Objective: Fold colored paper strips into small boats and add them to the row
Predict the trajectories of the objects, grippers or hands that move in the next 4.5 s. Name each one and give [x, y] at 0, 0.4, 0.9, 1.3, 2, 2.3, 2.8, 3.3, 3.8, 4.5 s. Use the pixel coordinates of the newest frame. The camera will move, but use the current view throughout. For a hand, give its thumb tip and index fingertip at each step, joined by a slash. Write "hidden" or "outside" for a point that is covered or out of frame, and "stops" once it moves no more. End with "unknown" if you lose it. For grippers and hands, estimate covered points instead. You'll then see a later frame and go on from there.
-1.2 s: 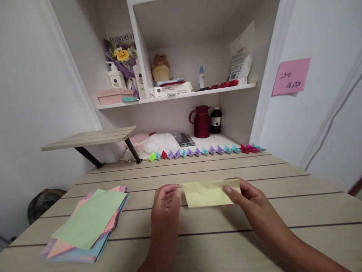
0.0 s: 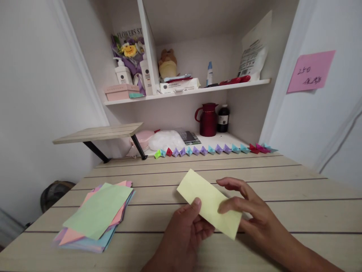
yellow folded paper: [209, 202] [207, 199] [209, 207] [213, 196] [217, 196] [216, 205] [209, 210] [214, 219] [212, 206] [209, 205]
left hand: [200, 197]/[213, 204] [206, 201]/[213, 210] [211, 214]/[209, 214] [201, 204]/[193, 185] [213, 217]/[225, 208] [209, 212]/[221, 208] [201, 196]/[206, 201] [205, 203]/[211, 208] [212, 207]/[219, 209] [220, 215]/[216, 205]
right hand: [227, 211]/[221, 216] [222, 209]/[230, 216] [219, 219]/[213, 199] [220, 208]/[229, 227] [224, 205]/[228, 230] [226, 202]/[223, 237] [225, 209]/[224, 175] [229, 218]/[213, 216] [219, 213]/[221, 219] [221, 209]/[232, 214]

